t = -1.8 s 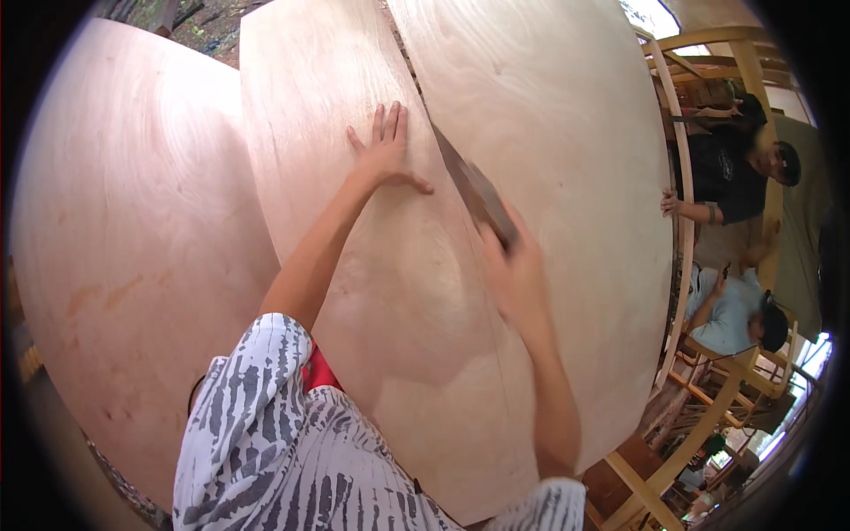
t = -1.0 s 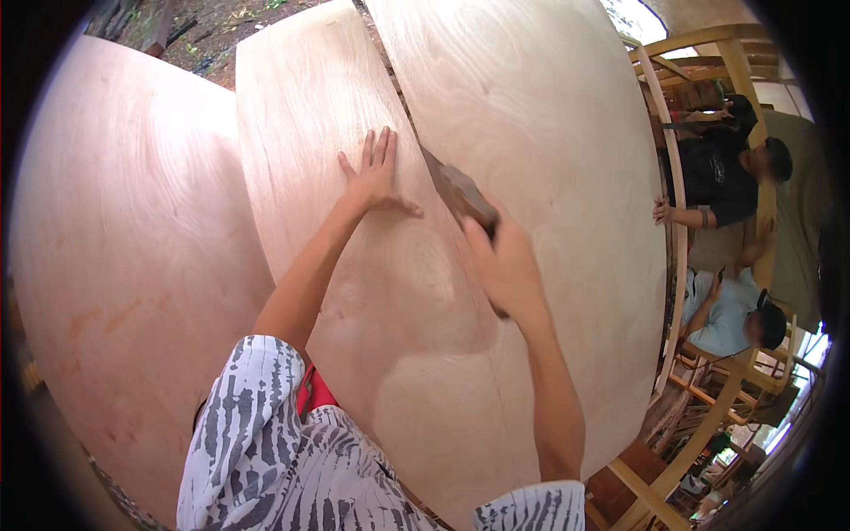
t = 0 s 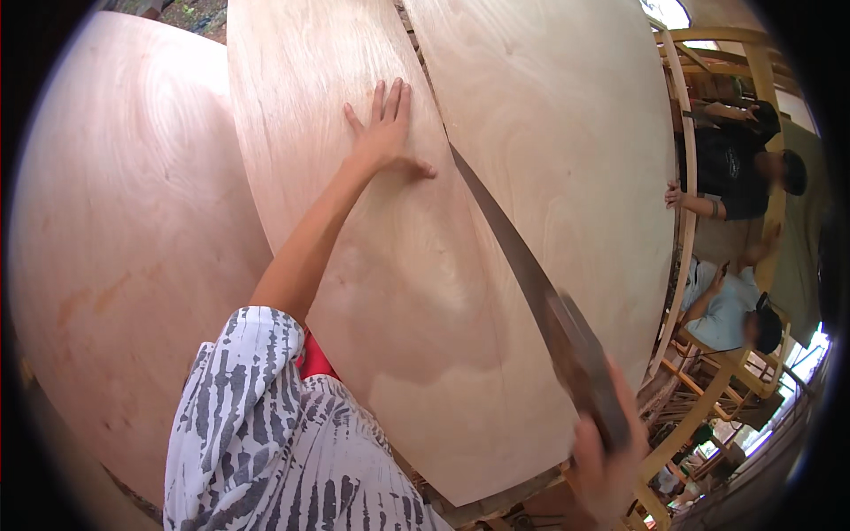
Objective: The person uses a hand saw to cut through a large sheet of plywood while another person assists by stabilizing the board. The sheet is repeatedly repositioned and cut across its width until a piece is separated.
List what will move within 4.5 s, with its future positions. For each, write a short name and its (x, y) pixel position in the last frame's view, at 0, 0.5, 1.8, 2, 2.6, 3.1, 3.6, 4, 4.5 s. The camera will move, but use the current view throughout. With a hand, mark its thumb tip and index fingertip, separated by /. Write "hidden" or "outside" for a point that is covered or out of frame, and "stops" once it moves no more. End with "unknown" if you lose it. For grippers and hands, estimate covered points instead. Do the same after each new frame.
hand saw with wooden handle: (542, 299) (573, 314) (578, 345) (493, 187) (528, 258) (569, 320) (538, 280) (493, 186) (563, 351)
right hand: (586, 416)/(606, 363) (628, 439)/(643, 379) (615, 475)/(637, 432) (505, 233)/(521, 201) (550, 320)/(568, 277) (611, 437)/(625, 390) (569, 350)/(580, 313) (496, 212)/(512, 189) (604, 467)/(623, 421)

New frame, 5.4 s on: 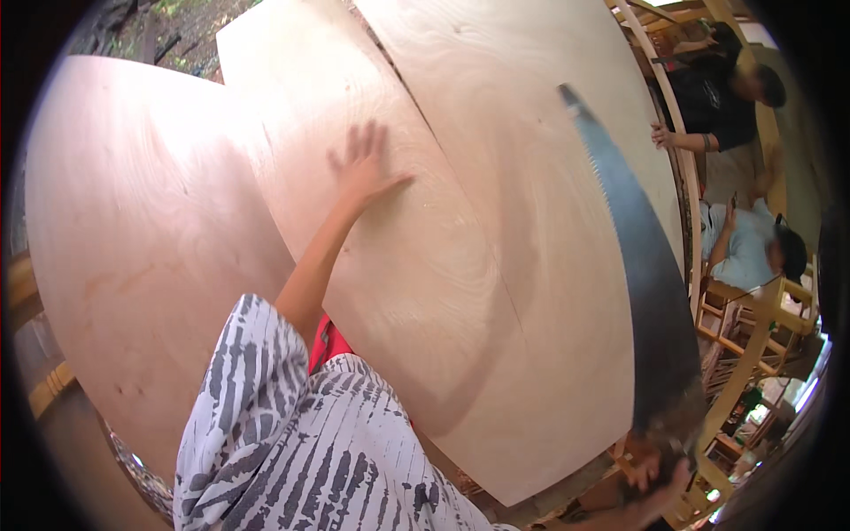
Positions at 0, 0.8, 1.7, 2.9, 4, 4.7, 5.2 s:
hand saw with wooden handle: (653, 292) (539, 250) (539, 250) (533, 248) (565, 240) (551, 170) (517, 190)
large partly cut plywood sheet: (511, 212) (498, 206) (534, 241) (546, 246) (530, 176) stops
left hand: (407, 185)/(374, 127) (295, 187)/(315, 184) (293, 179)/(312, 179) (287, 182)/(288, 185) (375, 141)/(353, 104) (441, 155)/(406, 97) unknown
right hand: (683, 469)/(664, 452) (482, 420)/(480, 421) (438, 423)/(432, 420) (500, 313)/(508, 329) (564, 316)/(557, 310) (586, 252)/(582, 241) (562, 267)/(572, 233)

